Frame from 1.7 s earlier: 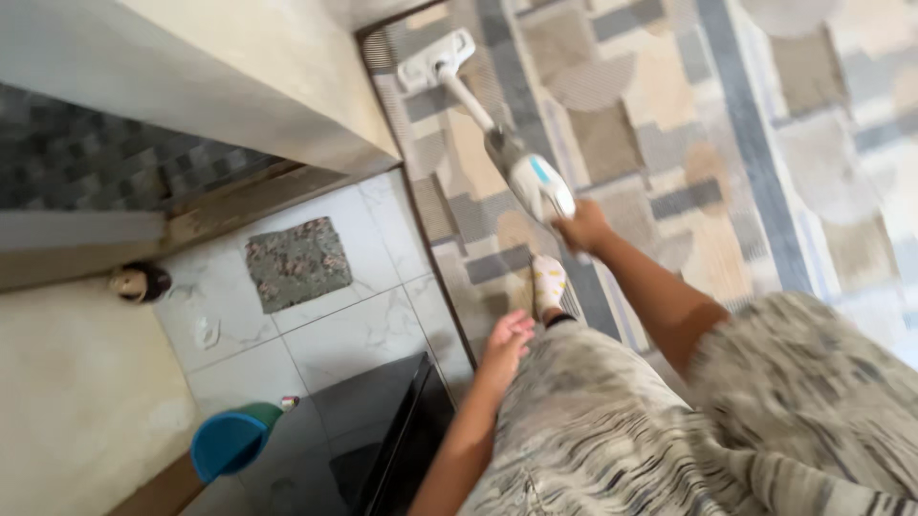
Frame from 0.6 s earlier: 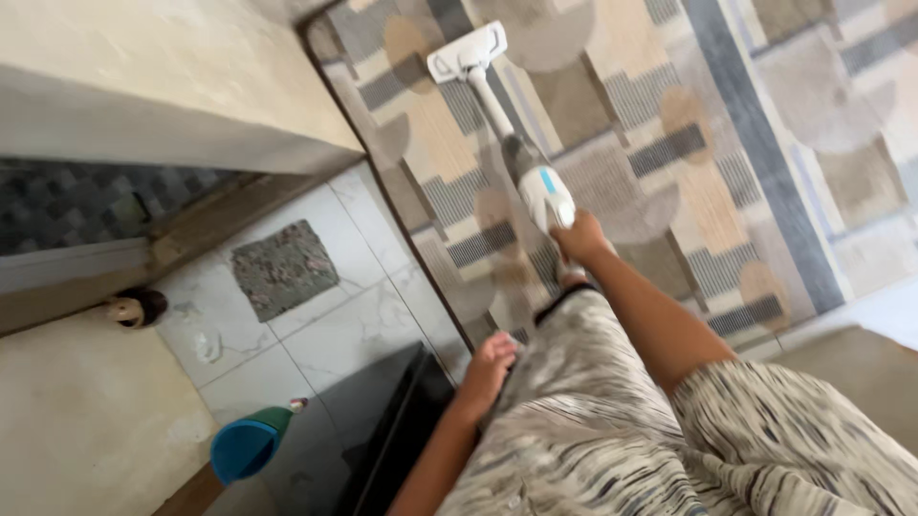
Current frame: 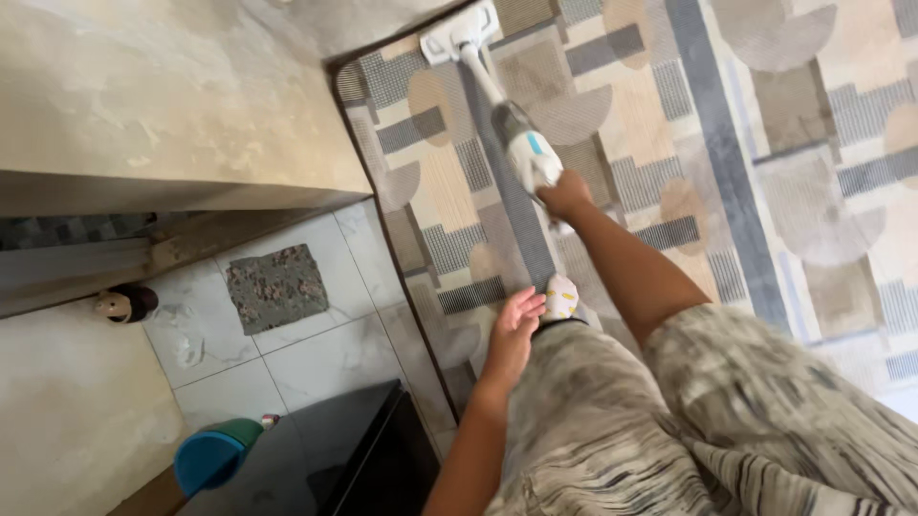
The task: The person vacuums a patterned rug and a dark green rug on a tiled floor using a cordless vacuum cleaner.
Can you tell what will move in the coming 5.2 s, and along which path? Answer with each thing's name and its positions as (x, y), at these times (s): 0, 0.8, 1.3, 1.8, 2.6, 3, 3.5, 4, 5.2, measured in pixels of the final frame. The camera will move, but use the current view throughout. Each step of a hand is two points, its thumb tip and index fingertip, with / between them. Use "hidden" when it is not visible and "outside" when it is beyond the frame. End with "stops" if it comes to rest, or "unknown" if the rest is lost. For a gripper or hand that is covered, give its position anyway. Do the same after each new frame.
white cordless stick vacuum cleaner: (512, 123) (716, 489) (692, 354) (641, 113) (793, 313) (864, 465) (802, 307) (744, 78) (895, 350)
left hand: (535, 315)/(534, 288) (612, 463)/(618, 436) (604, 456)/(607, 431) (642, 384)/(640, 357) (703, 391)/(710, 361) (742, 432)/(746, 405) (707, 425)/(711, 396) (748, 323)/(742, 299) outside/(907, 456)
right hand: (540, 190)/(552, 196) outside (728, 460)/(734, 455) (665, 179)/(677, 186) (853, 414)/(864, 406) outside (851, 406)/(858, 398) (763, 161)/(765, 173) outside

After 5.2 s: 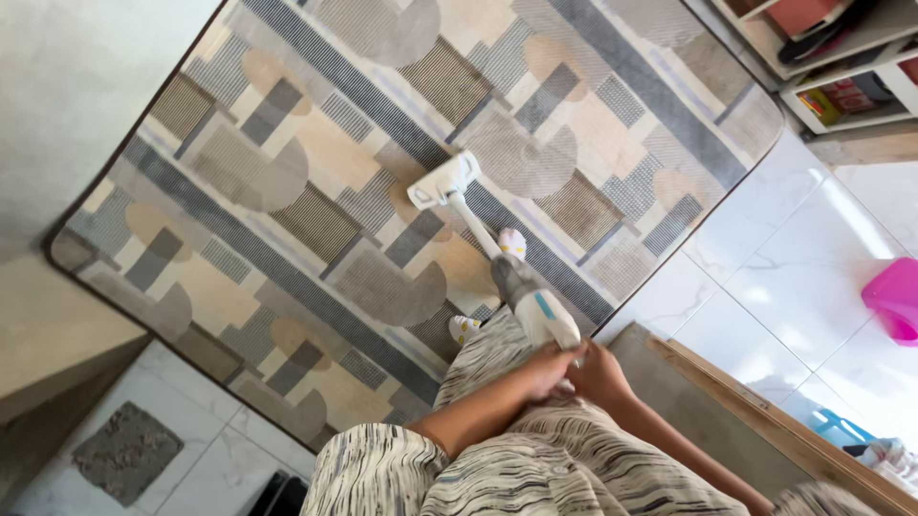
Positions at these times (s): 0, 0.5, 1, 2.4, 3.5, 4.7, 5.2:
white cordless stick vacuum cleaner: (514, 278) (485, 222) (404, 50) (621, 199) outside (785, 137) outside
left hand: (580, 347)/(576, 350) (543, 290)/(543, 292) (465, 80)/(468, 93) (646, 248)/(636, 246) (542, 14)/(524, 27) (763, 112)/(745, 108) (735, 53)/(719, 54)
right hand: (565, 363)/(573, 350) (522, 308)/(526, 291) (458, 125)/(467, 110) (679, 272)/(682, 266) outside (867, 208)/(865, 199) (799, 44)/(792, 41)

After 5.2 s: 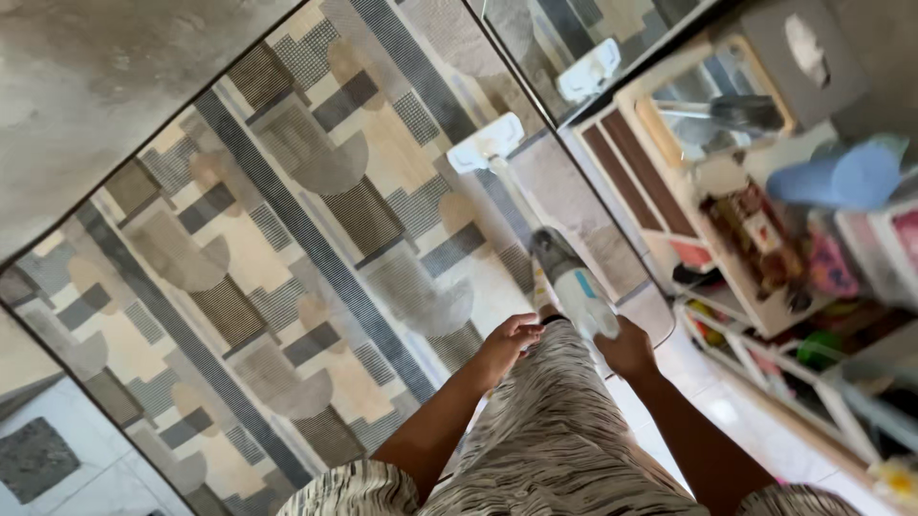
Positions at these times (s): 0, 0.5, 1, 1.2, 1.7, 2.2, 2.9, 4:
white cordless stick vacuum cleaner: (555, 257) (470, 84) outside (417, 2) (548, 200) (658, 367) (739, 387) (576, 500)
left hand: (533, 335)/(535, 319) (516, 230)/(501, 209) (483, 249)/(470, 236) (485, 266)/(473, 248) (458, 341)/(454, 313) (479, 411)/(476, 383) (652, 435)/(643, 404) (668, 488)/(691, 486)
right hand: (599, 337)/(606, 323) (505, 154)/(516, 146) (446, 40)/(456, 37) (464, 59)/(467, 58) (597, 268)/(612, 255) (711, 448)/(726, 449) (801, 426)/(789, 412) (669, 500)/(678, 515)

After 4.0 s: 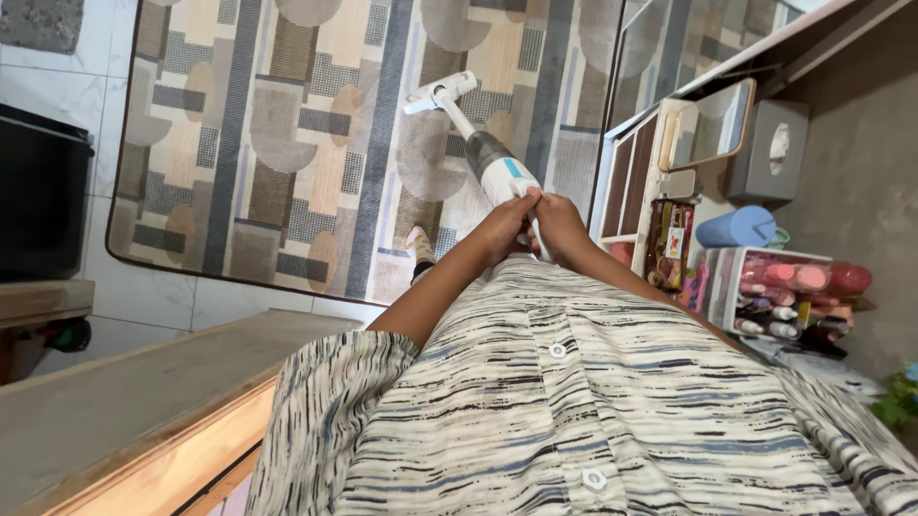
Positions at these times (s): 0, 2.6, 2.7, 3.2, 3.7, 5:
white cordless stick vacuum cleaner: (486, 153) (543, 294) (544, 283) (542, 176) (497, 68) (152, 51)
geometric patterned rug with dark green backing: (366, 122) (382, 143) (369, 134) (332, 105) (302, 99) (202, 116)
left hand: (535, 189)/(543, 214) (507, 278)/(514, 273) (486, 264)/(492, 260) (375, 224)/(384, 208) (198, 191)/(190, 164) (8, 209)/outside
right hand: (531, 191)/(525, 216) (565, 400)/(576, 387) (563, 397)/(575, 383) (553, 336)/(560, 326) (525, 207)/(533, 200) (199, 87)/(207, 87)

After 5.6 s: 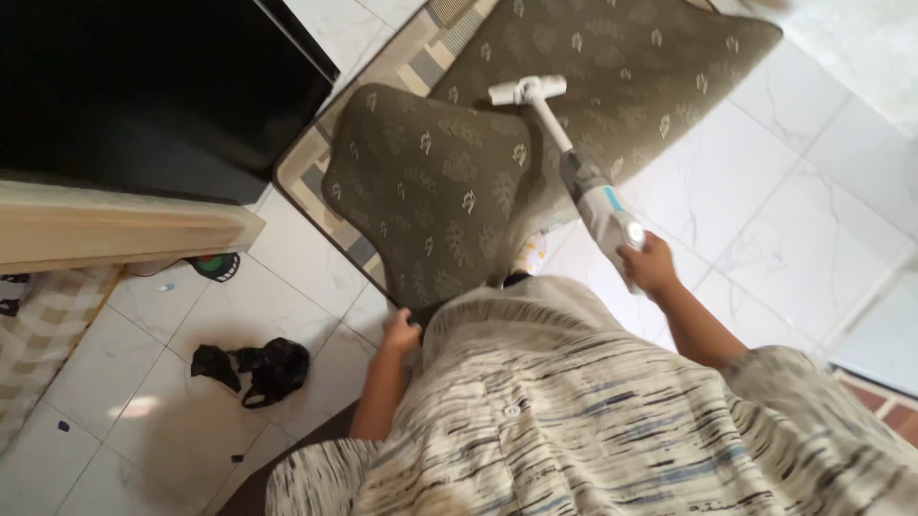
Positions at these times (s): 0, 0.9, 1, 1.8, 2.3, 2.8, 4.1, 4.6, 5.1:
white cordless stick vacuum cleaner: (582, 176) (634, 248) (659, 249) (686, 261) (560, 149) (617, 189) (583, 75) (639, 113) (772, 202)
geometric patterned rug with dark green backing: (502, 136) (536, 167) (516, 159) stops
left hand: (423, 324)/(408, 307) (504, 366)/(491, 350) (536, 368)/(523, 352) (693, 334)/(687, 321) (664, 242)/(638, 236) (696, 222)/(681, 226) (648, 92)/(627, 100) (710, 137)/(697, 143) (851, 226)/(839, 228)
right hand: (623, 249)/(625, 245) (687, 289)/(701, 294) (718, 291)/(731, 293) (748, 301)/(741, 293) (602, 178)/(609, 182) (679, 232)/(682, 227) (631, 115)/(632, 111) (693, 160)/(696, 156) (834, 251)/(833, 250)

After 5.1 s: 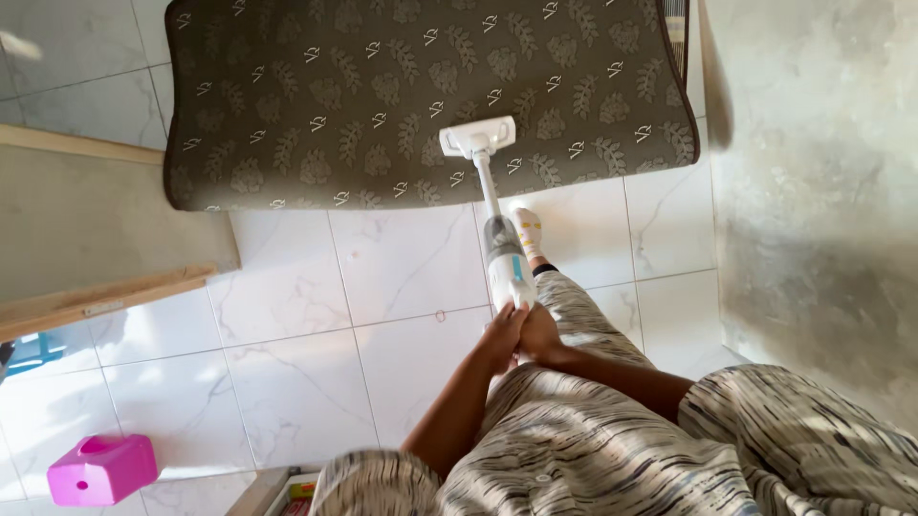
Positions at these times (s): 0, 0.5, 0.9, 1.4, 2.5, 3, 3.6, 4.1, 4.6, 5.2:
white cordless stick vacuum cleaner: (501, 238) (512, 250) (566, 39) outside (609, 262) (629, 265) outside outside (702, 66) (745, 233)
left hand: (525, 304)/(528, 306) (554, 339)/(543, 325) (587, 127)/(582, 125) (604, 44)/(590, 55) (641, 338)/(631, 333) (685, 364)/(671, 350) (714, 91)/(702, 82) (702, 41)/(686, 48) (735, 132)/(729, 143) (785, 309)/(774, 314)
right hand: (507, 321)/(512, 323) (525, 344)/(530, 332) (569, 131)/(567, 131) (586, 59)/(584, 64) (629, 338)/(617, 343) (650, 369)/(648, 353) (684, 97)/(682, 91) (692, 44)/(684, 51) (720, 142)/(717, 149) (768, 316)/(758, 320)

